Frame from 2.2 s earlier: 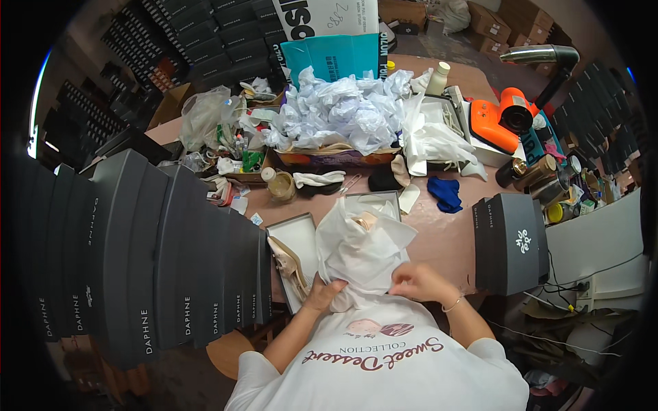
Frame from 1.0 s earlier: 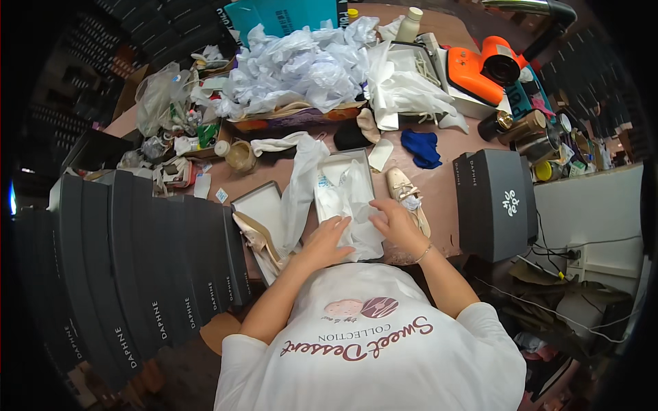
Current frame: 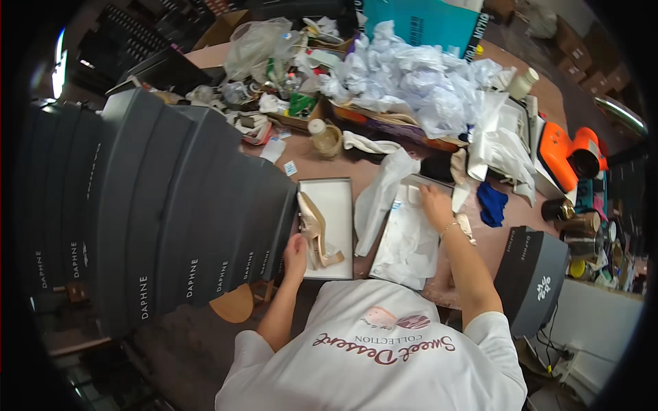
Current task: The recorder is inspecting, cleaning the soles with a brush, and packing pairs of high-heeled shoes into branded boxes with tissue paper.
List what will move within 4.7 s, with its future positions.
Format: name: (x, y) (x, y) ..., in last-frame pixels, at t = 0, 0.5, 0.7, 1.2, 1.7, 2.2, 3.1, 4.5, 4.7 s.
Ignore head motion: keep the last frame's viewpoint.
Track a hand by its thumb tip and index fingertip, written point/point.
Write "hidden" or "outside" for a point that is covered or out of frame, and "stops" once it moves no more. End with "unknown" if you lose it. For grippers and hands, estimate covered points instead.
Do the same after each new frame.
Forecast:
beige slingback heeled shoe with bow: (316, 230) (335, 220) (332, 223) (358, 229) (359, 231) (367, 232) (380, 242) (322, 221) (322, 221)
white tissue wrapping sheet: (407, 238) (410, 235) (413, 242) (413, 242) (413, 242) (413, 242) (413, 242) (415, 206) (410, 212)
long translucent tissue liner: (378, 195) (378, 195) (378, 195) (378, 195) (378, 195) (378, 195) (378, 195) (390, 178) (393, 175)
white oval shoe insert: hidden hidden hidden (373, 239) (382, 229) (391, 220) hidden hidden hidden
left hand: (307, 241)/(306, 236) (336, 229)/(329, 226) (337, 236)/(338, 232) (350, 240)/(369, 229) (354, 234)/(372, 236) (357, 228)/(379, 235) (374, 242)/(392, 248) (399, 216)/(396, 195) (386, 211)/(384, 200)
right hand: (425, 198)/(422, 190) (412, 198)/(418, 191) (429, 196)/(427, 190) (388, 262)/(389, 251) (394, 218)/(399, 210) (398, 226)/(404, 221) (388, 238)/(383, 197) (430, 214)/(439, 199) (405, 266)/(401, 258)

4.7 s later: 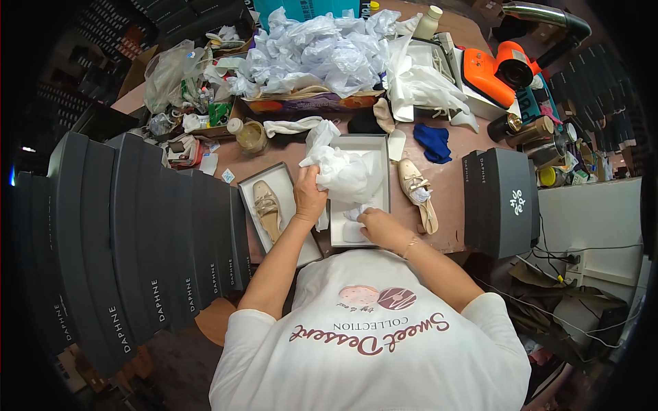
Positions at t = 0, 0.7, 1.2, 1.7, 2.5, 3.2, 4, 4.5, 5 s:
beige slingback heeled shoe with bow: (268, 211) (268, 211) (268, 211) (268, 211) (279, 213) (311, 207) (326, 206) (277, 214) (277, 220)
beige slingback heeled shoe with bow: (417, 193) (417, 193) (417, 193) (417, 193) (417, 193) (417, 193) (417, 193) (417, 193) (428, 164)
white tissue wrapping sheet: (344, 172) (354, 201) (354, 205) (388, 200) stops
compact white paper wad: (353, 233) (384, 203) (319, 61) (289, 65) stops
crumpled bluish-white tissue ball: (357, 214) hidden hidden (319, 128) (343, 205) hidden hidden hidden hidden
crumpled bluish-white tissue ball: (419, 195) (419, 195) (419, 195) hidden hidden hidden hidden hidden (430, 170)
left hand: (326, 182)/(320, 172) (347, 237)/(348, 228) (339, 228)/(335, 215) (306, 180)/(304, 169) (272, 222)/(254, 225) (322, 226)/(315, 217) (336, 236)/(328, 217) (281, 227)/(282, 221) (348, 199)/(336, 175)
right hand: (365, 230)/(359, 223) (381, 213)/(380, 200) (318, 67)/(323, 67) (325, 129)/(312, 105) (346, 213)/(344, 196) (313, 209)/(309, 203) (328, 191)/(323, 164) (428, 167)/(437, 148) (427, 195)/(445, 169)

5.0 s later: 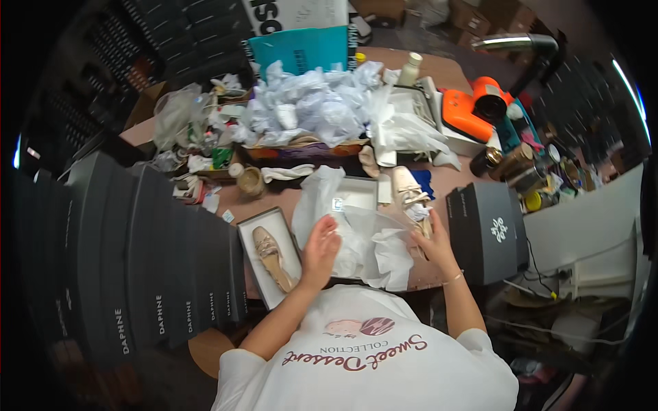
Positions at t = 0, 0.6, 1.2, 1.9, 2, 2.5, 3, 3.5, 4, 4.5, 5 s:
beige slingback heeled shoe with bow: (412, 206) (322, 250) (306, 255) (325, 253) (326, 254) (330, 252) (331, 249) (327, 250) (333, 250) (329, 252) (307, 251)
white oval shoe insert: hidden hidden hidden hidden hidden (351, 244) (342, 254) (329, 252) hidden hidden hidden
crumpled bluish-white tissue ball: (416, 212) hidden hidden hidden hidden hidden hidden hidden hidden hidden (338, 254)
left hand: (338, 237)/(329, 217) (322, 235)/(331, 227) (281, 247)/(316, 238) (303, 244)/(327, 236) (301, 245)/(326, 237) (305, 244)/(336, 236) (306, 243)/(338, 236) (303, 244)/(333, 235) (309, 243)/(338, 235) (304, 247)/(332, 238) (301, 246)/(320, 247)
right hand: (413, 234)/(430, 210) (338, 246)/(332, 231) (348, 243)/(346, 241) (326, 252)/(327, 247) (325, 252)/(326, 247) (371, 244)/(365, 235) (361, 264)/(357, 256) (343, 264)/(340, 257) (346, 263)/(345, 256) (332, 257)/(331, 247) (336, 230)/(335, 220)

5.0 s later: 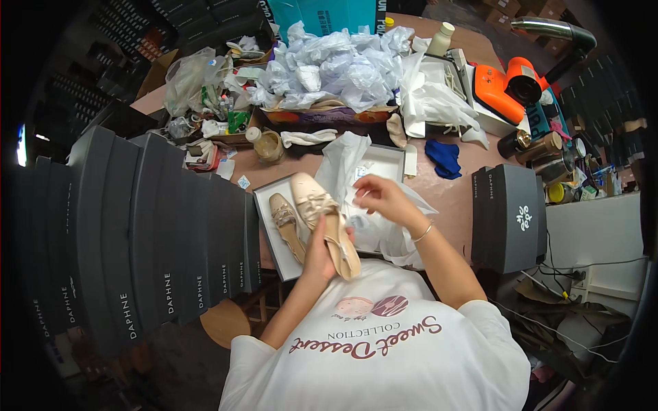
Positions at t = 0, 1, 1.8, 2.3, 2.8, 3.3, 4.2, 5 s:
beige slingback heeled shoe with bow: (325, 223) (323, 221) (318, 230) (334, 218) (346, 216) (352, 216) (315, 190) (342, 179)
crumpled bluish-white tissue ball: (358, 222) (358, 222) (341, 234) (335, 227) (341, 219) hidden hidden hidden
left hand: (319, 217)/(338, 218) (314, 215)/(332, 212) (307, 224)/(324, 217) (331, 221)/(334, 207) (346, 223)/(353, 211) (364, 233)/(359, 213) (343, 198)/(341, 186) (358, 175)/(350, 169)
right hand: (357, 201)/(356, 190) (370, 223)/(361, 216) (351, 237)/(349, 226) (345, 229)/(348, 219) (357, 222)/(357, 216) (354, 210)/(365, 167) (346, 228)/(351, 198) (376, 221)/(375, 229)

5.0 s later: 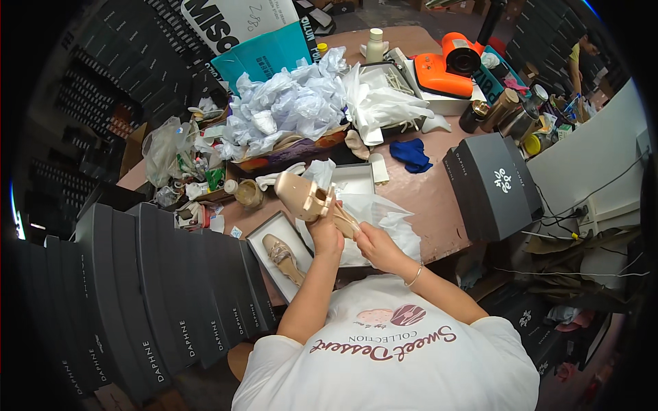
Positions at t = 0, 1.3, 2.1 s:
beige slingback heeled shoe with bow: (316, 204) (256, 210) (291, 271)
left hand: (329, 196)/(321, 194) (264, 202)/(270, 196) (282, 264)/(300, 255)
right hand: (357, 232)/(360, 240) (445, 275)/(439, 275) (352, 191)/(349, 188)

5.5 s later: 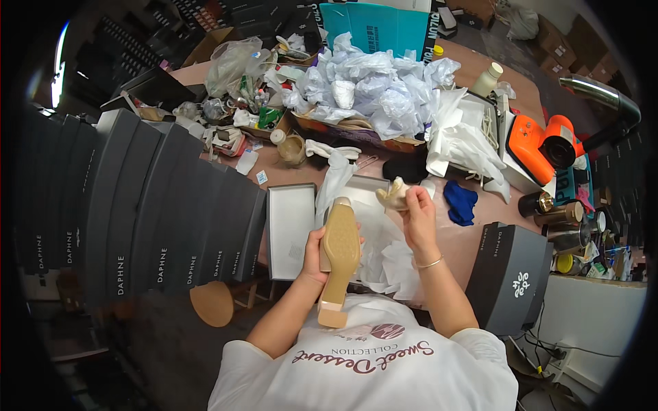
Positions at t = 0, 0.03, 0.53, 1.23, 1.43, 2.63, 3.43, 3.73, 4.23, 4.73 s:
beige slingback heeled shoe with bow: (338, 259) (339, 259) (308, 267) (308, 254) (307, 252) (309, 262) (308, 249) (317, 271) (308, 268) (310, 268)
beige sock-like cleaning cloth: (394, 195) (385, 202) (374, 239) (365, 232) (353, 248) (357, 240) (361, 215) (335, 215) (313, 247) (319, 234)
left hand: (320, 227)/(347, 216) (321, 228)/(348, 216) (295, 231)/(328, 226) (296, 215)/(327, 215) (295, 213)/(327, 213) (293, 225)/(328, 224) (289, 213)/(317, 211) (306, 233)/(331, 229) (294, 233)/(322, 229) (292, 228)/(321, 225)
right hand: (407, 191)/(405, 192) (402, 199)/(399, 201) (366, 242)/(363, 226) (391, 204)/(358, 215) (354, 241)/(348, 231) (343, 249)/(343, 252) (349, 221)/(347, 205) (325, 235)/(321, 223) (305, 253)/(314, 250) (310, 243)/(321, 221)

